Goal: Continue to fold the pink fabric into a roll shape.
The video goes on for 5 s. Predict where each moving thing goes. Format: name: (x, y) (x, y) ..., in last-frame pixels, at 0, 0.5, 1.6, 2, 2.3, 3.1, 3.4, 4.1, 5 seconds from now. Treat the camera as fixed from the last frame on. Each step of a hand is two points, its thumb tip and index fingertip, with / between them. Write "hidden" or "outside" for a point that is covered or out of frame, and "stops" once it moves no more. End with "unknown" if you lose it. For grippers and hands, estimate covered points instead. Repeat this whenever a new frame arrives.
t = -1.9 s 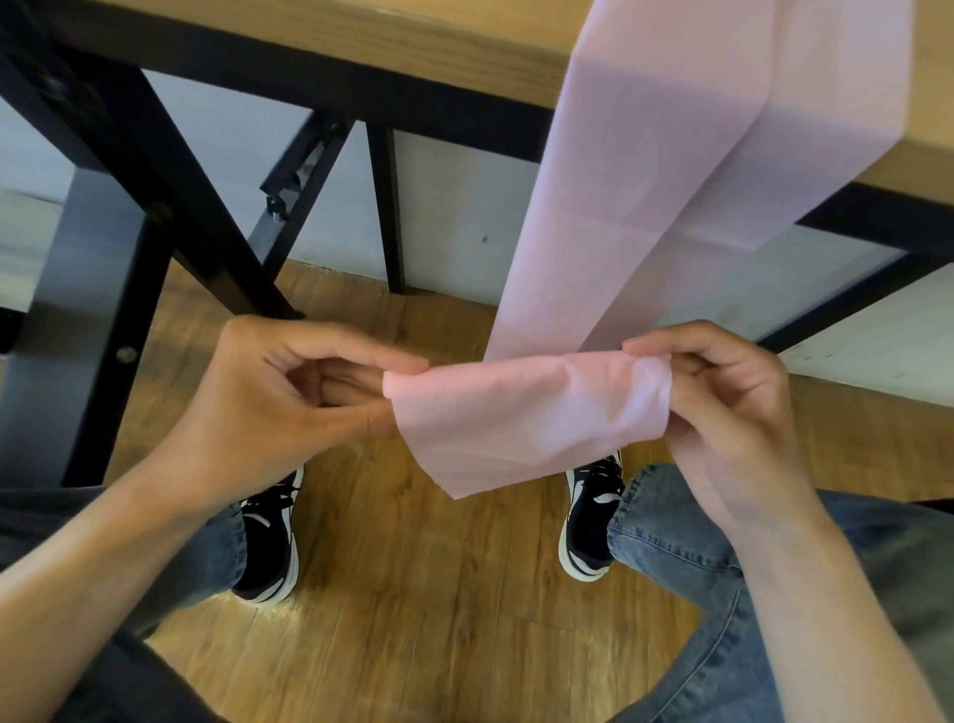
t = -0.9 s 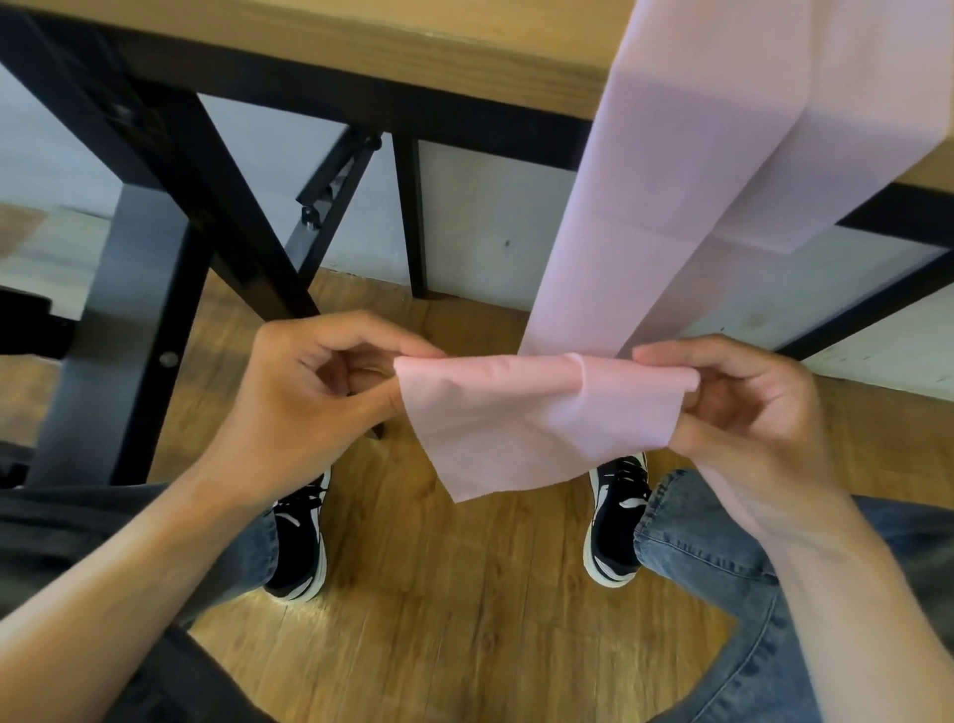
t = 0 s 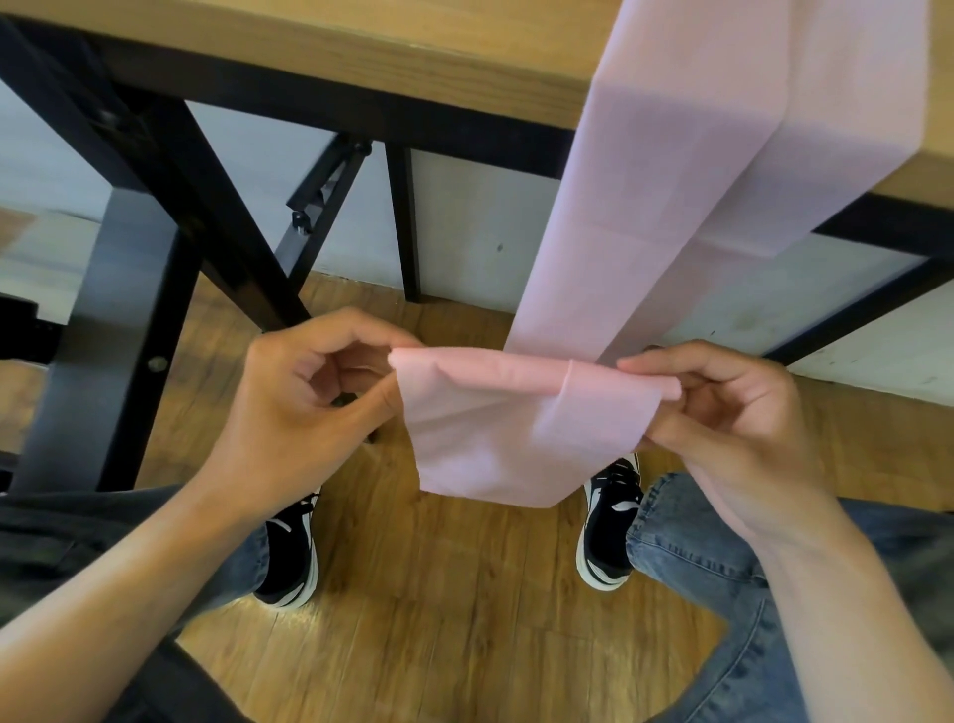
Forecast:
long pink fabric strip: (534, 388) (535, 400) (526, 380) (514, 377) (506, 380) (540, 398) (530, 403) (514, 393) (535, 391)
left hand: (418, 376)/(429, 342) (433, 398)/(445, 360) (403, 368)/(433, 333) (395, 353)/(424, 317) (398, 355)/(421, 328) (436, 411)/(444, 355) (430, 375)/(435, 352) (416, 371)/(425, 360) (416, 384)/(425, 349)
right hand: (606, 422)/(620, 368) (628, 385)/(628, 339) (679, 360)/(655, 341) (619, 415)/(625, 370) (612, 406)/(612, 372) (636, 387)/(638, 353) (617, 435)/(625, 372) (609, 436)/(612, 386) (617, 444)/(637, 379)

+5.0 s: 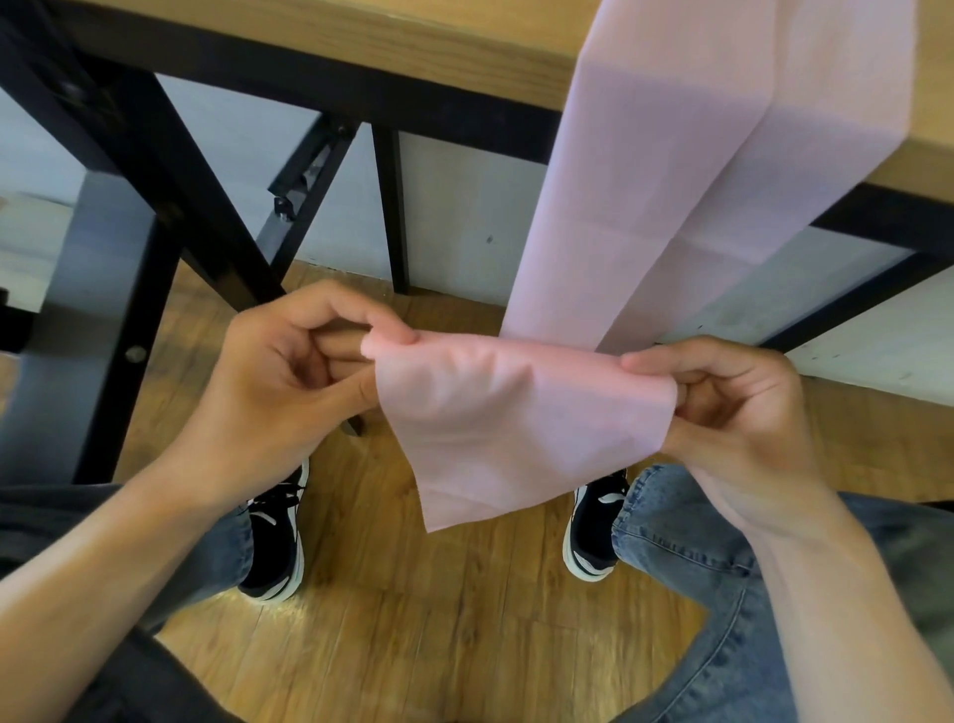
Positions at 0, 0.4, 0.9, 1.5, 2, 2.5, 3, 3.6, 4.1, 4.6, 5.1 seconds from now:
long pink fabric strip: (522, 382) (519, 387) (535, 386) (534, 378) (546, 378) (538, 375) (542, 388) (528, 380) (530, 385) (520, 380) (530, 384)
left hand: (400, 374)/(409, 338) (415, 368)/(429, 342) (402, 358)/(422, 343) (411, 365)/(409, 352) (422, 380)/(442, 348) (406, 370)/(427, 329) (414, 377)/(444, 351) (412, 374)/(420, 347) (404, 391)/(423, 353) (409, 365)/(423, 342) (402, 386)/(424, 356)
right hand: (603, 435)/(624, 369) (610, 382)/(617, 353) (682, 396)/(647, 350) (642, 363)/(639, 350) (650, 351)/(649, 328) (636, 413)/(633, 343) (629, 379)/(639, 351) (631, 374)/(638, 360) (662, 399)/(643, 350) (617, 364)/(620, 355) (672, 385)/(650, 348)

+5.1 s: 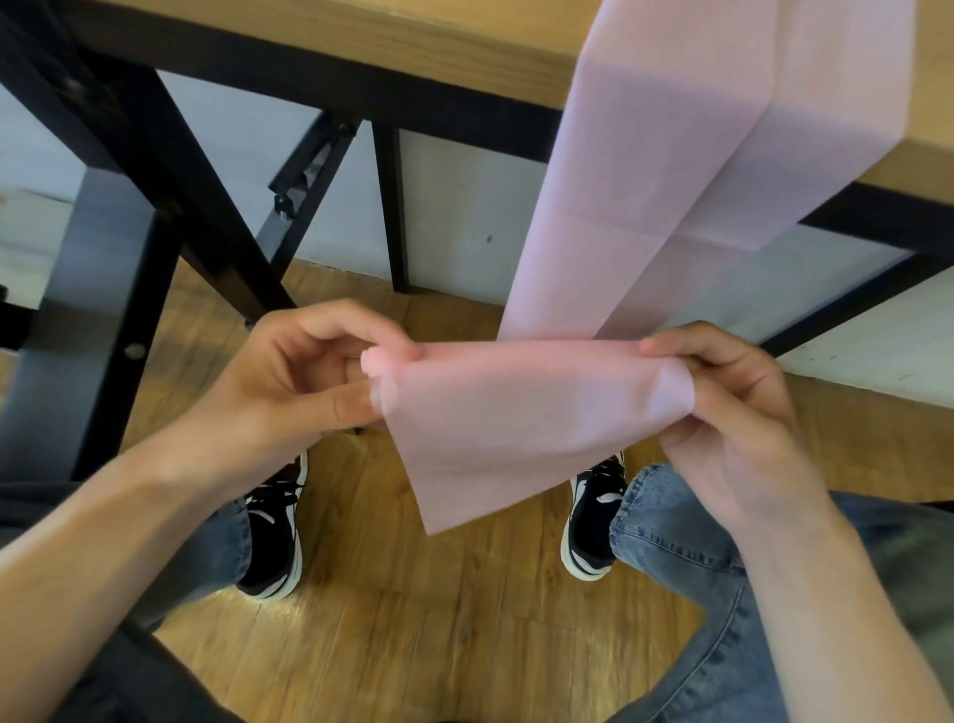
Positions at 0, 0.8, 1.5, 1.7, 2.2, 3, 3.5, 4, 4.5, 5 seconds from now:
long pink fabric strip: (528, 382) (538, 386) (532, 369) (526, 359) (541, 373) (521, 388) (512, 384) (512, 384) (522, 387) (527, 380)
left hand: (400, 384)/(423, 354) (416, 358)/(447, 345) (424, 385)/(430, 332) (414, 360)/(424, 309) (429, 356)/(436, 344) (426, 378)/(437, 356) (427, 377)/(433, 341) (433, 390)/(437, 338) (432, 396)/(441, 342) (423, 380)/(437, 341)
right hand: (669, 383)/(648, 346) (621, 361)/(632, 346) (633, 356)/(626, 342) (628, 351)/(621, 338) (639, 344)/(627, 338) (620, 379)/(607, 353) (603, 383)/(591, 369) (588, 375)/(590, 381) (598, 366)/(598, 368) (628, 358)/(610, 344)

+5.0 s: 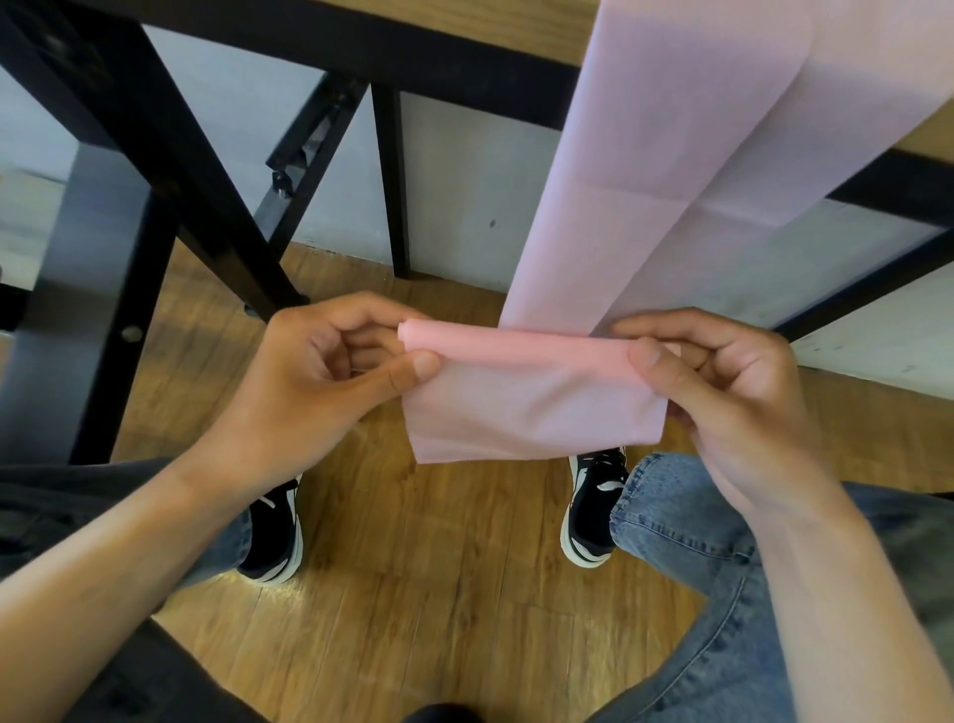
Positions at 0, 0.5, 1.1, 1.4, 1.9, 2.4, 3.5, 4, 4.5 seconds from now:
long pink fabric strip: (534, 364) (527, 362) (517, 353) (518, 355) (511, 355) (503, 372) (504, 365) (508, 370) (506, 375)
left hand: (426, 363)/(440, 323) (423, 358)/(433, 310) (423, 345)/(431, 288) (424, 365)/(430, 305) (421, 342)/(429, 288) (424, 350)/(424, 343) (430, 370)/(436, 314) (440, 387)/(442, 333) (443, 385)/(453, 344)
right hand: (639, 341)/(620, 327) (613, 377)/(604, 339) (623, 350)/(608, 331) (603, 371)/(605, 332) (588, 388)/(590, 329) (582, 385)/(576, 347) (590, 379)/(584, 352) (599, 367)/(587, 363) (595, 372)/(584, 371)

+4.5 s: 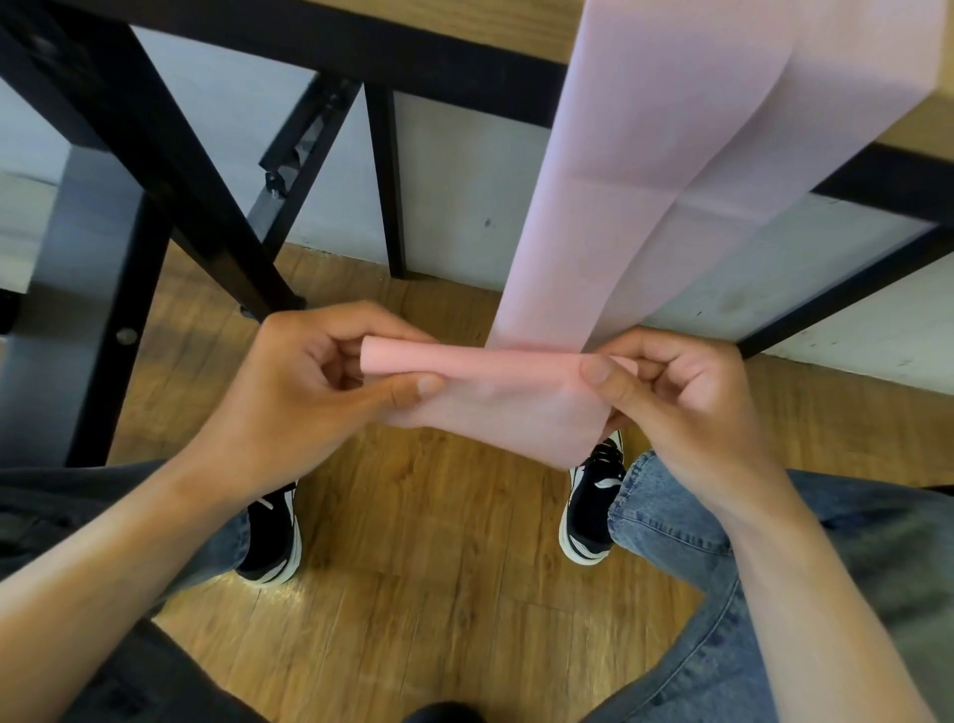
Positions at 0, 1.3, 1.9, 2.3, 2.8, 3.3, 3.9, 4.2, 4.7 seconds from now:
left hand: (437, 384)/(447, 342) (440, 385)/(441, 337) (441, 372)/(449, 342) (454, 394)/(453, 335) (448, 382)/(448, 341) (456, 401)/(476, 356) (450, 429)/(469, 395) (444, 400)/(464, 350) (437, 379)/(442, 330)
right hand: (589, 369)/(578, 368) (589, 352)/(558, 359) (569, 370)/(550, 351) (572, 356)/(556, 344) (554, 367)/(550, 358) (580, 341)/(547, 350) (564, 365)/(546, 369) (571, 351)/(554, 350) (596, 342)/(580, 329)

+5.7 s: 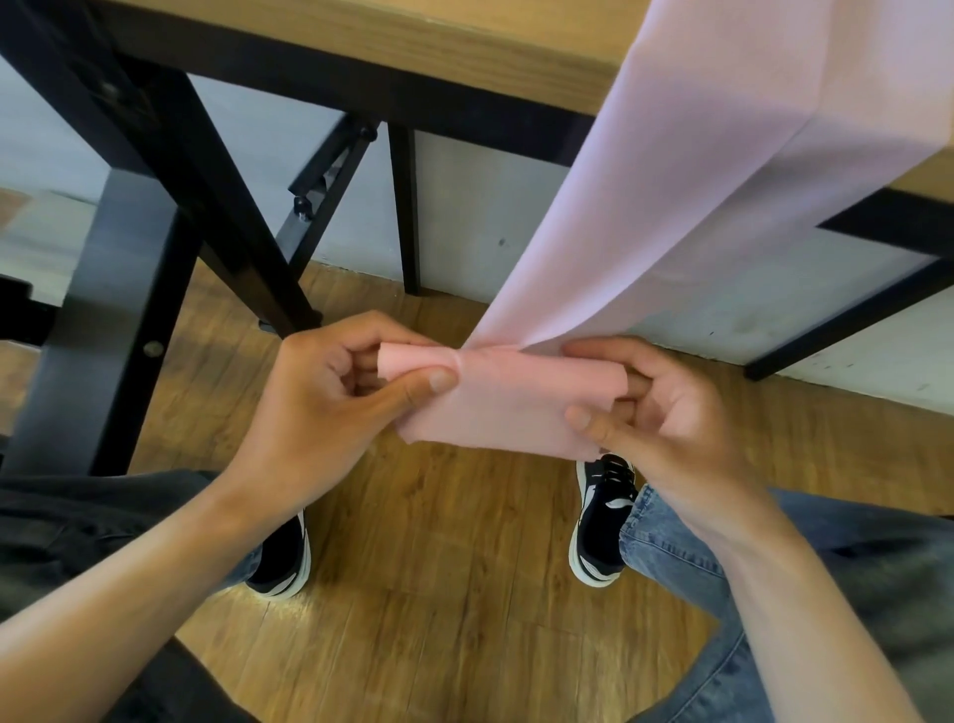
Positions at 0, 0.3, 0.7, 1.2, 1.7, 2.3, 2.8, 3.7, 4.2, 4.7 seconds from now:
long pink fabric strip: (504, 379) (514, 390) (514, 391) (512, 389) (514, 387) (517, 380) (524, 391) (528, 411) (572, 415) (824, 704)
left hand: (447, 376)/(449, 348) (462, 403)/(464, 352) (464, 402)/(466, 352) (458, 396)/(464, 345) (451, 388)/(452, 345) (459, 401)/(460, 333) (457, 411)/(478, 360) (467, 405)/(476, 401) (491, 408)/(502, 377) (672, 715)/(713, 558)
right hand: (565, 411)/(568, 357) (602, 376)/(579, 371) (583, 405)/(579, 381) (579, 400)/(571, 377) (572, 413)/(574, 372) (581, 402)/(587, 362) (574, 405)/(571, 382) (574, 412)/(568, 391) (657, 454)/(652, 395) outside

